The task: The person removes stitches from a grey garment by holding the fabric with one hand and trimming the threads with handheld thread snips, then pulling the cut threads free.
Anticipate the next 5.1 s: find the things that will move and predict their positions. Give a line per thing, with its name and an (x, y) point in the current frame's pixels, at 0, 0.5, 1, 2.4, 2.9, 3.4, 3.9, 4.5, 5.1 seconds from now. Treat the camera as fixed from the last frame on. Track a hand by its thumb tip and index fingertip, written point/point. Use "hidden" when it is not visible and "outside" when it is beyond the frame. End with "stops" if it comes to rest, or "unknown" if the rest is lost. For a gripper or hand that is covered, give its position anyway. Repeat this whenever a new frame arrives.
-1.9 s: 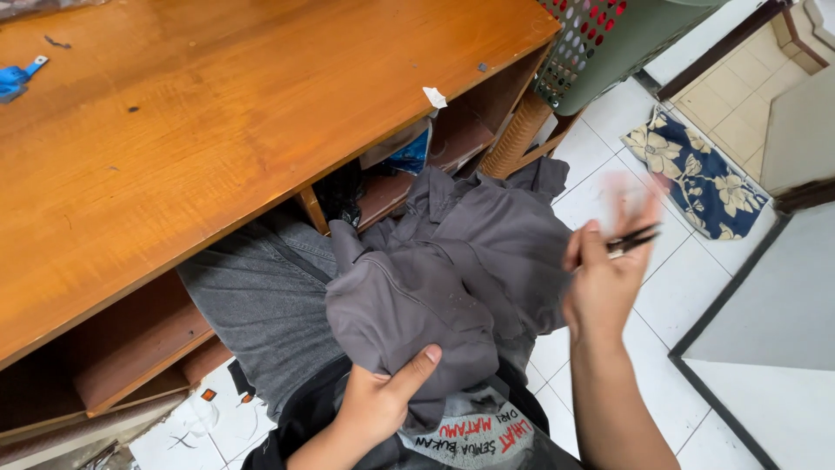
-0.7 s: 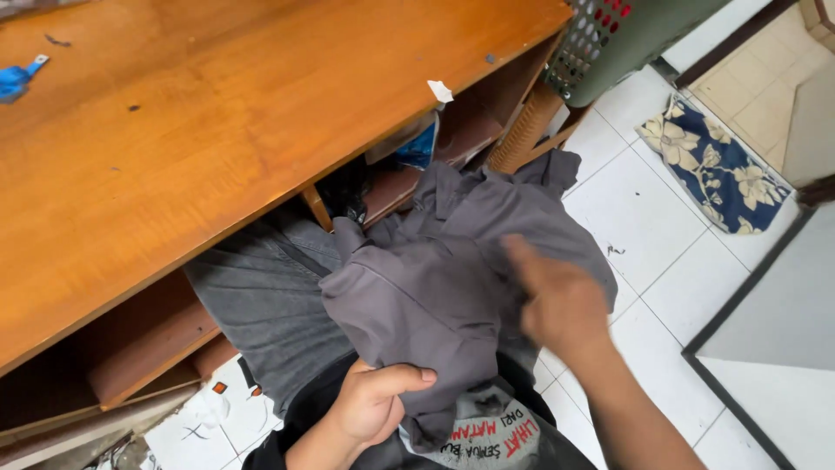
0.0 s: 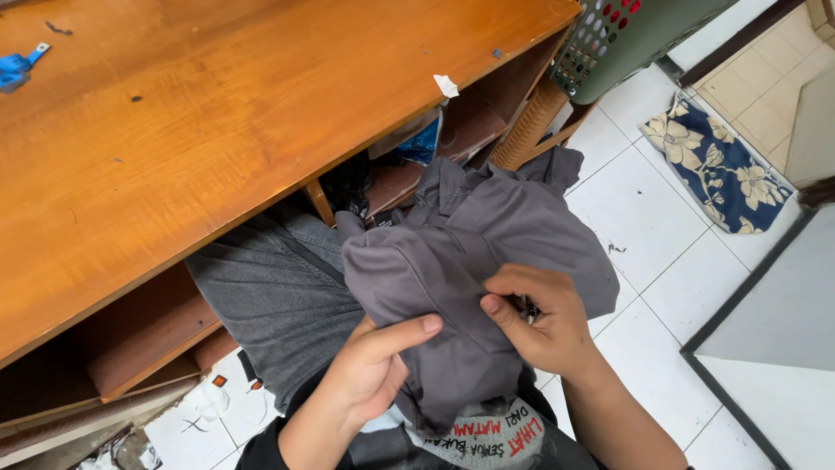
grey garment: (463, 268) (453, 267) (335, 213) (363, 247) (370, 253) (374, 254) stops
black thread snips: (524, 307) (564, 232) (535, 220) (391, 287) (385, 295) (390, 294) (394, 293) (403, 291) (405, 291)
left hand: (434, 326)/(443, 291) (440, 319)/(431, 279) (111, 229)/(109, 231) (356, 317)/(313, 262) (365, 315)/(316, 262) (367, 316)/(312, 262) (376, 314)/(335, 269) (374, 312)/(329, 267) (379, 311)/(343, 269)
right hand: (483, 296)/(493, 308) (531, 222)/(550, 231) (534, 231)/(513, 216) (408, 274)/(417, 290) (410, 281)/(422, 288) (420, 276)/(435, 298) (426, 273)/(442, 298) (434, 267)/(452, 302) (432, 267)/(451, 298)

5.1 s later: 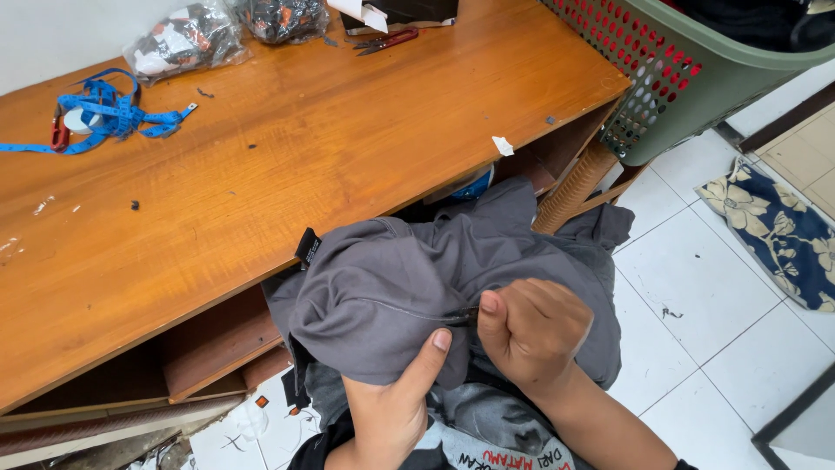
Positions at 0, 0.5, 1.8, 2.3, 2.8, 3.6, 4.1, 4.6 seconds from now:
black thread snips: (467, 316) (467, 315) (465, 322) (474, 321) (474, 321) (474, 317) (486, 346) (479, 336)
left hand: (442, 332)/(414, 293) (443, 332)/(408, 291) (458, 337)/(440, 308) (451, 336)/(431, 304) (453, 336)/(435, 306) (448, 336)/(428, 301) (444, 339)/(414, 297) (437, 340)/(411, 298)
right hand: (494, 296)/(506, 328) (497, 295)/(510, 332) (494, 300)/(507, 333) (504, 299)/(516, 338) (502, 299)/(516, 336) (479, 342)/(478, 297) (486, 382)/(481, 315) (466, 338)/(475, 315)

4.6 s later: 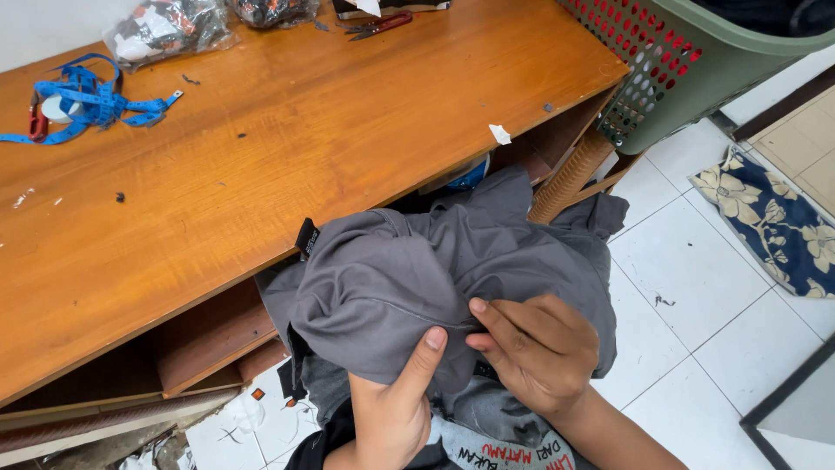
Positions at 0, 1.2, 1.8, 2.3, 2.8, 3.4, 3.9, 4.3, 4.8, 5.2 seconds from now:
black thread snips: (480, 329) (478, 332) (482, 336) (480, 340) (482, 338) (480, 340) (480, 339) (479, 340) (482, 343) (530, 344)
left hand: (438, 333)/(410, 290) (447, 339)/(429, 292) (457, 347)/(433, 299) (461, 350)/(450, 318) (460, 350)/(446, 317) (464, 353)/(459, 331) (467, 354)/(464, 334) (467, 354)/(461, 332) (465, 353)/(459, 332) (452, 339)/(433, 300)
right hand: (467, 332)/(476, 308) (469, 337)/(480, 314) (474, 338)/(485, 317) (477, 349)/(485, 321) (479, 347)/(491, 317) (479, 348)/(486, 321) (476, 347)/(485, 322) (476, 346)/(485, 320) (485, 351)/(491, 327) (521, 352)/(521, 317)

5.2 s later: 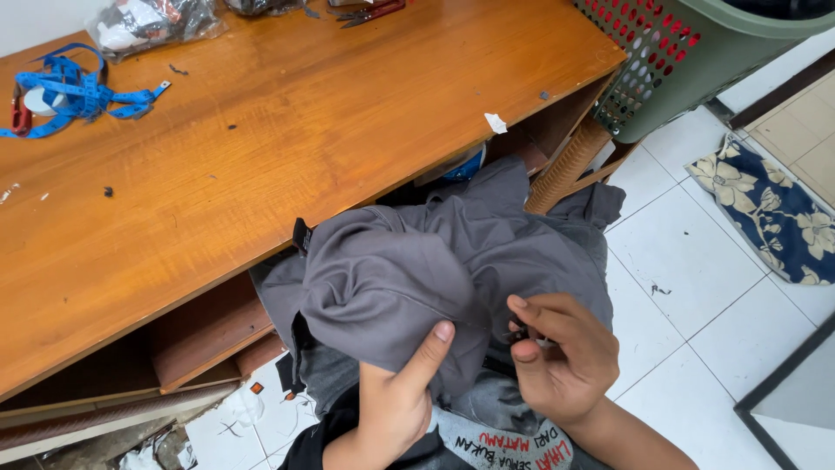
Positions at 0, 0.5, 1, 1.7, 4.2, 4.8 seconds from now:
black thread snips: (524, 333) (482, 336) (485, 337) (485, 338) (479, 338) (478, 340)
left hand: (447, 329)/(427, 291) (452, 341)/(440, 303) (464, 350)/(458, 322) (466, 350)/(460, 324) unknown
right hand: (515, 342)/(515, 307) (480, 343)/(491, 319) (483, 344)/(495, 321) (481, 345)/(494, 322) (478, 346)/(487, 323) (475, 345)/(486, 325)

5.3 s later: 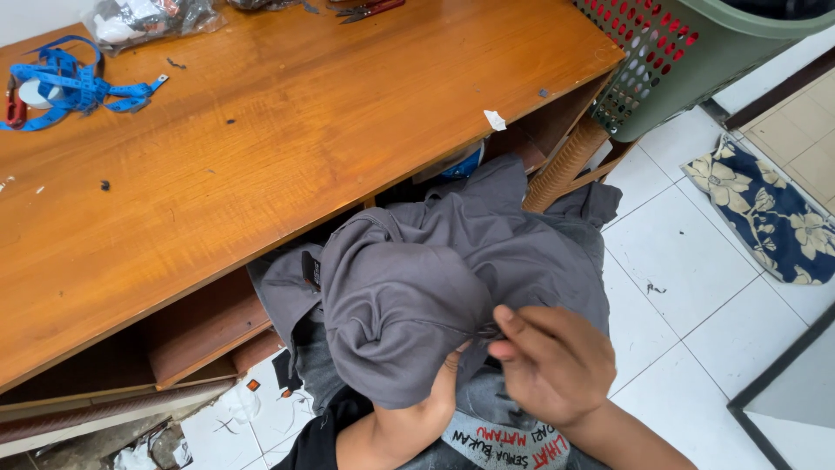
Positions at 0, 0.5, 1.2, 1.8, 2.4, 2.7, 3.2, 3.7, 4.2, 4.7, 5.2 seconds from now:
black thread snips: (491, 333) (512, 301) (552, 269) (519, 299) (506, 278) (513, 287) (546, 277) (523, 282) (503, 278) (536, 258) (514, 362)
right hand: (501, 343)/(509, 311) (470, 329)/(490, 274) (528, 266)/(516, 255) (482, 308)/(503, 269) (495, 290)/(476, 267) (487, 287)/(481, 271) (520, 265)/(515, 248) (491, 272)/(499, 289) (469, 267)/(477, 289) (547, 267)/(514, 245) (514, 377)/(526, 336)

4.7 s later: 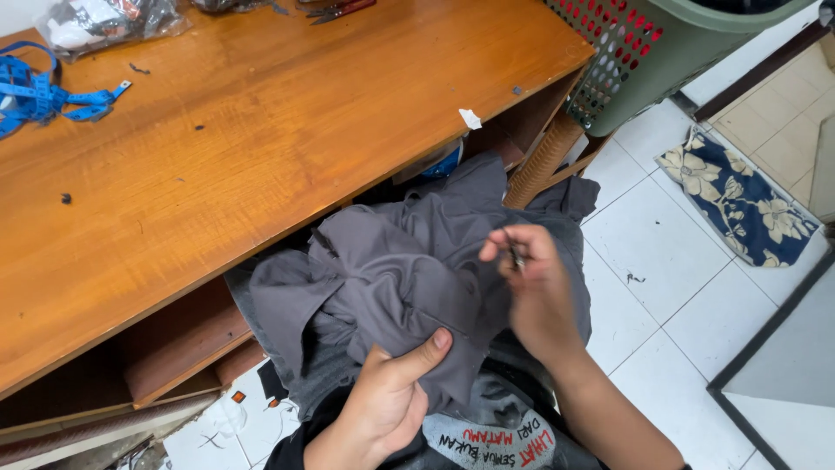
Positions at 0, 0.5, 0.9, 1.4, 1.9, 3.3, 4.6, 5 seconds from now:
black thread snips: (514, 257) (496, 363) (485, 358) (486, 357) (484, 356) (481, 353) stops
left hand: (448, 336)/(452, 306) (461, 361)/(451, 315) (468, 368)/(457, 335) (468, 368)/(461, 340) (466, 367)/(456, 329) (466, 362)/(459, 342) (465, 356)/(456, 327) (466, 357)/(453, 321)
right hand: (525, 265)/(493, 245) (497, 378)/(507, 336) (491, 364)/(491, 340) (492, 362)/(489, 336) (491, 359)/(489, 335) (487, 351)/(487, 335) (482, 348)/(479, 330) (485, 351)/(482, 330)

